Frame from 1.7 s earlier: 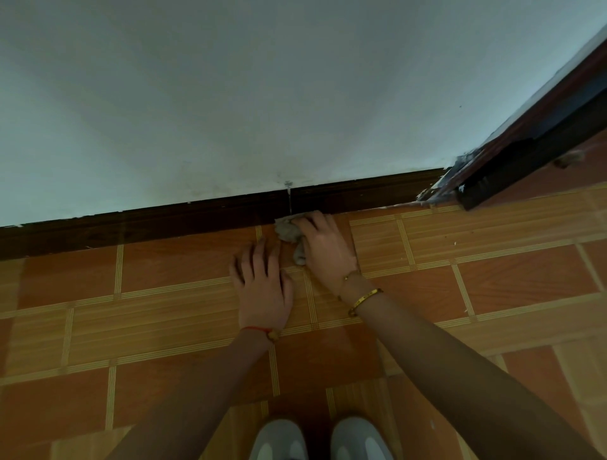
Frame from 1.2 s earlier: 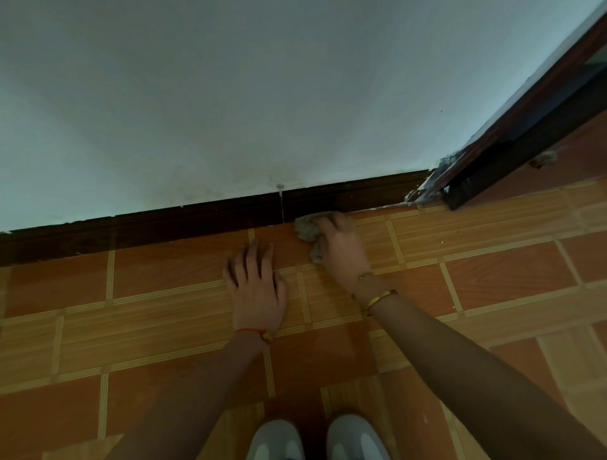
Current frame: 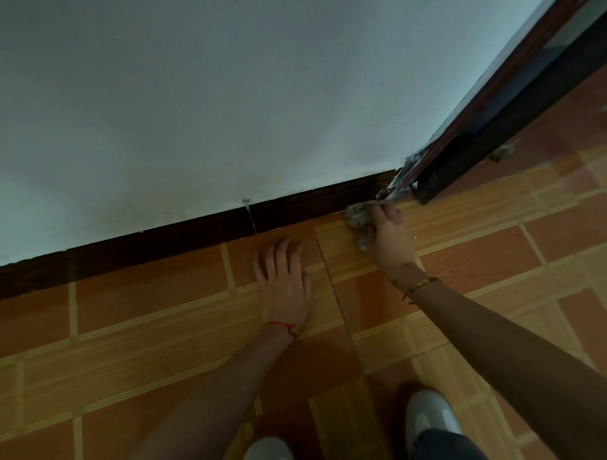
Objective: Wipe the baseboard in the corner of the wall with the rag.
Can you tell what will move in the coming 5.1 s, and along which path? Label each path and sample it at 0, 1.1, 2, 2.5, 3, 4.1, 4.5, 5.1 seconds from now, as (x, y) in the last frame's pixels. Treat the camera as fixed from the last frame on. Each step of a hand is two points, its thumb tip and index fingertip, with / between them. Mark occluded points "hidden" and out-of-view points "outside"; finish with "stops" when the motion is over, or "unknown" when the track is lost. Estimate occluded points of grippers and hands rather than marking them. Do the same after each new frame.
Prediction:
gray rag: (360, 220) (358, 201) (402, 183) (383, 197) (373, 207) (342, 201) (358, 194) (365, 198)
right hand: (372, 228)/(368, 206) (366, 208)/(376, 185) (407, 194)/(420, 174) (385, 207)/(395, 186) (380, 214)/(385, 196) (349, 208)/(355, 183) (363, 202)/(372, 180) (369, 206)/(376, 184)

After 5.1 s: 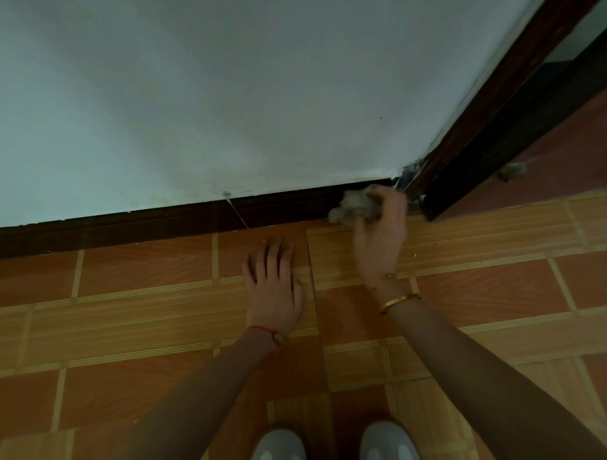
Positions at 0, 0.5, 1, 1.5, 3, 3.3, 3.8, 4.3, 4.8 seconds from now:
gray rag: (357, 206) (370, 211) (394, 209) (371, 200) (353, 228) (341, 229) (242, 246) (264, 239) (299, 219)
left hand: (294, 277)/(286, 248) (293, 276)/(285, 248) (294, 276)/(286, 248) (293, 276)/(285, 248) (294, 277)/(286, 249) (281, 282)/(273, 254) (216, 307)/(205, 281) (199, 303)/(188, 277) (198, 302)/(186, 278)
right hand: (361, 214)/(369, 191) (375, 223)/(384, 203) (399, 220)/(412, 203) (378, 209)/(391, 189) (365, 235)/(362, 217) (357, 236)/(350, 214) (259, 250)/(241, 228) (280, 246)/(269, 229) (304, 224)/(313, 208)

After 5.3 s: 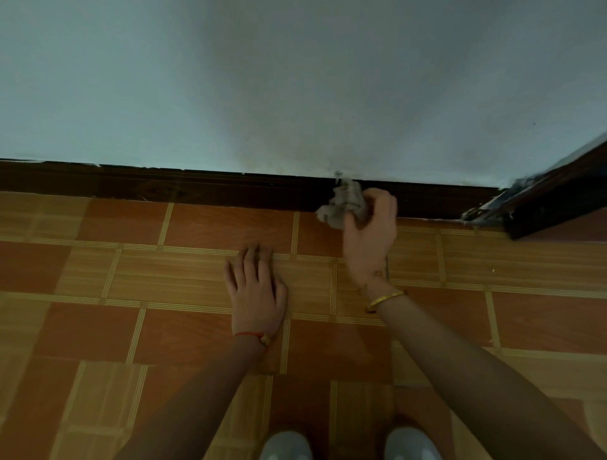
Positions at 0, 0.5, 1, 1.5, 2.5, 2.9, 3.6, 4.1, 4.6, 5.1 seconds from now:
gray rag: (345, 204) (351, 203) (376, 205) (306, 203) (394, 218) (363, 221) (411, 224) (335, 224) (259, 216) (336, 224)
right hand: (351, 212)/(362, 196) (352, 217)/(364, 198) (377, 214)/(390, 201) (315, 217)/(316, 200) (402, 233)/(408, 213) (378, 237)/(371, 217) (424, 243)/(422, 224) (355, 239)/(345, 217) (279, 230)/(267, 212) (356, 241)/(346, 217)

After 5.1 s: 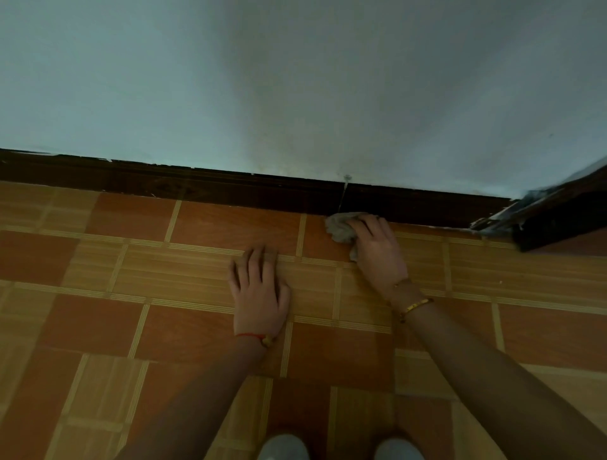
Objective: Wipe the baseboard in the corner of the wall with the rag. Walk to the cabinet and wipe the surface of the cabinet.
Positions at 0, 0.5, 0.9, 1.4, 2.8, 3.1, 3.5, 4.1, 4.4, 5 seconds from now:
gray rag: (341, 229) (445, 235) (409, 217) (399, 219) hidden hidden hidden hidden hidden hidden
left hand: (280, 278)/(270, 251) (288, 279)/(278, 254) (320, 284)/(314, 256) (319, 286)/(313, 259) unknown
right hand: (361, 247)/(352, 222) (457, 246)/(461, 231) (412, 225)/(426, 204) (408, 229)/(417, 206) unknown

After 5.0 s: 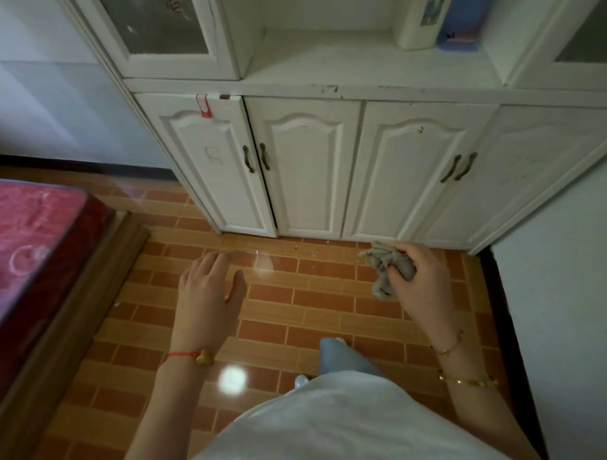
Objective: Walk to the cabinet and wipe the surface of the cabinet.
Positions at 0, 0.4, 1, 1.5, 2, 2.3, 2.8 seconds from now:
gray rag: (389, 266) (343, 194) (336, 102) (327, 58) (316, 34) (297, 13) (270, 24)
left hand: (237, 277)/(238, 258) (217, 204)/(218, 188) (241, 99)/(244, 88) (261, 57)/(266, 52) (272, 64)/(276, 64) (272, 75)/(275, 68) (274, 71)/(276, 66)
right hand: (393, 268)/(389, 248) (345, 194)/(343, 179) (338, 103)/(336, 88) (330, 59)/(329, 45) (320, 37)/(315, 22) (302, 15)/(297, 7) (278, 26)/(272, 19)

